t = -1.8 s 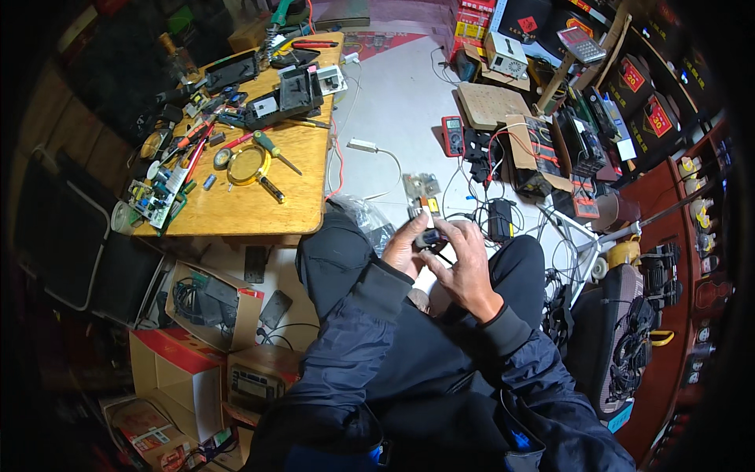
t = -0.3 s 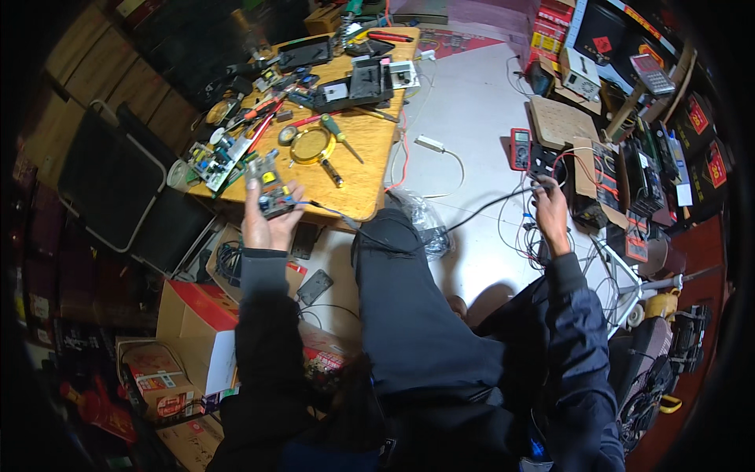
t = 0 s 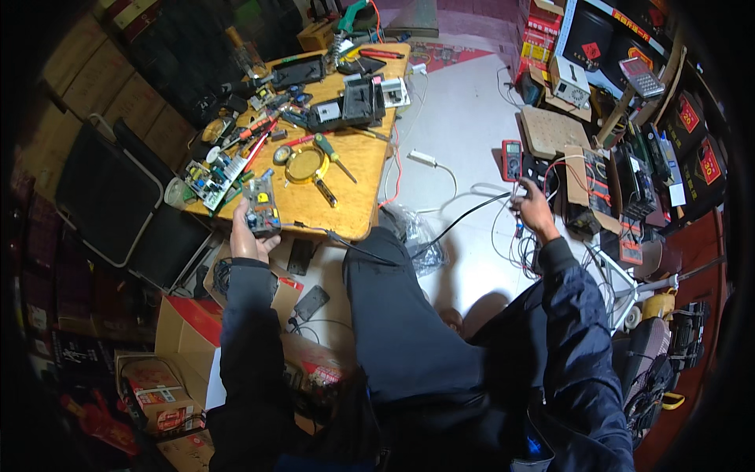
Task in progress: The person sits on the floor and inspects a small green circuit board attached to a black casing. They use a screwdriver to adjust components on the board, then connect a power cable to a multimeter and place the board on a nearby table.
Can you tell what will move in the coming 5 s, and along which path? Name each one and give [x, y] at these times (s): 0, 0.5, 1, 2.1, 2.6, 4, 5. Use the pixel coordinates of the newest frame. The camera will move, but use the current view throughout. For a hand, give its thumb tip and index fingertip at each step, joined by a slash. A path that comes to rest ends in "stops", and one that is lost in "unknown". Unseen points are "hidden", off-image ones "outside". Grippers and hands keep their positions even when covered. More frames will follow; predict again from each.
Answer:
small circuit board with yellow transformer: [261, 206] [284, 209] stops
black power cable: [462, 217] [456, 216] [430, 215] [442, 211] stops
white power strip: [422, 158] [422, 158] [422, 158] hidden [449, 175] [490, 196] [475, 190]
orange power cord: [398, 171] [398, 171] [398, 171] [435, 169] [437, 160] [480, 122] [461, 139]
left hand: [241, 198]/[262, 202] [257, 211]/[265, 231] [470, 259]/[473, 247] [421, 189]/[419, 184] [424, 194]/[424, 188] [479, 200]/[491, 205] [466, 189]/[477, 206]
right hand: [513, 197]/[517, 177] [490, 221]/[490, 208] [453, 203]/[451, 203] [442, 189]/[448, 191] [449, 186]/[451, 188] [509, 162]/[503, 169] [488, 191]/[490, 191]

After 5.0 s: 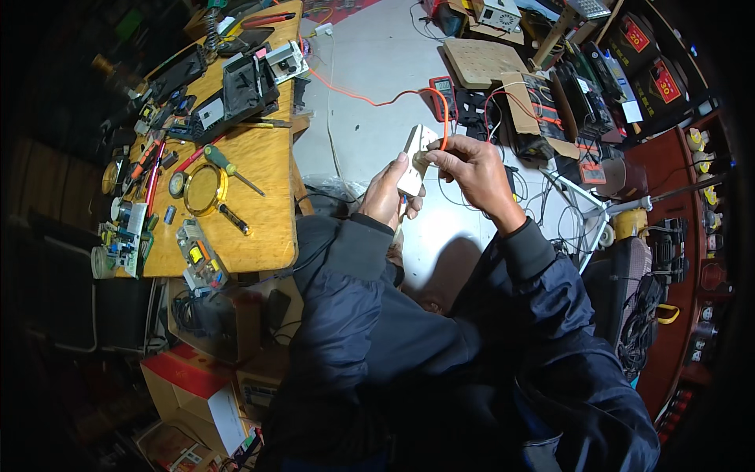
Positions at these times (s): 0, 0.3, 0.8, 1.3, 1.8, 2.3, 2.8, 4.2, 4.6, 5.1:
black power cable: [454, 202] [454, 202] [454, 202] [454, 202] [454, 202] [454, 202] [454, 202] [454, 202] [454, 202] [343, 250]
white power strip: [415, 160] [417, 159] [407, 112] [382, 108] [378, 148] [389, 139] stops
orange power cord: [383, 103] [367, 102] [371, 69] [357, 61] [348, 112] [356, 106] stops
left hand: [402, 155]/[420, 172] [402, 155]/[419, 168] [386, 153]/[374, 150] [398, 157]/[391, 146] [403, 153]/[392, 140] [435, 165]/[421, 146] [247, 333]/[258, 319] [239, 289]/[263, 279] [367, 267]/[366, 265] [348, 260]/[358, 256]
right hand: [432, 155]/[433, 153] [428, 156]/[431, 156] [430, 95]/[425, 107] [384, 102]/[388, 105] [378, 141]/[388, 135] [446, 170]/[443, 178] [444, 223]/[442, 198] [458, 209]/[443, 196] [432, 253]/[421, 249] [418, 257]/[410, 257]

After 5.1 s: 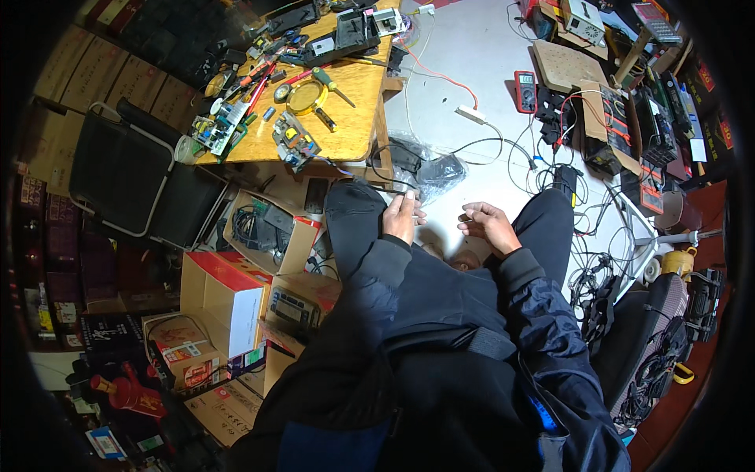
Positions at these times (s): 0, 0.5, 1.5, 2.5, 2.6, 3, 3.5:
black power cable: [407, 185] [450, 220] [417, 201] [488, 197] [525, 172] [529, 181] [490, 161]
left hand: [409, 192]/[419, 194] [398, 211]/[420, 223] [349, 200]/[362, 229] [357, 194]/[374, 213] [358, 194]/[378, 209] [334, 208]/[334, 207] [476, 169]/[494, 164]
right hand: [471, 210]/[464, 210] [490, 180]/[468, 177] [455, 136]/[448, 146] [590, 66]/[579, 12] [637, 63]/[619, 26] [542, 132]/[520, 92] [503, 273]/[482, 259]

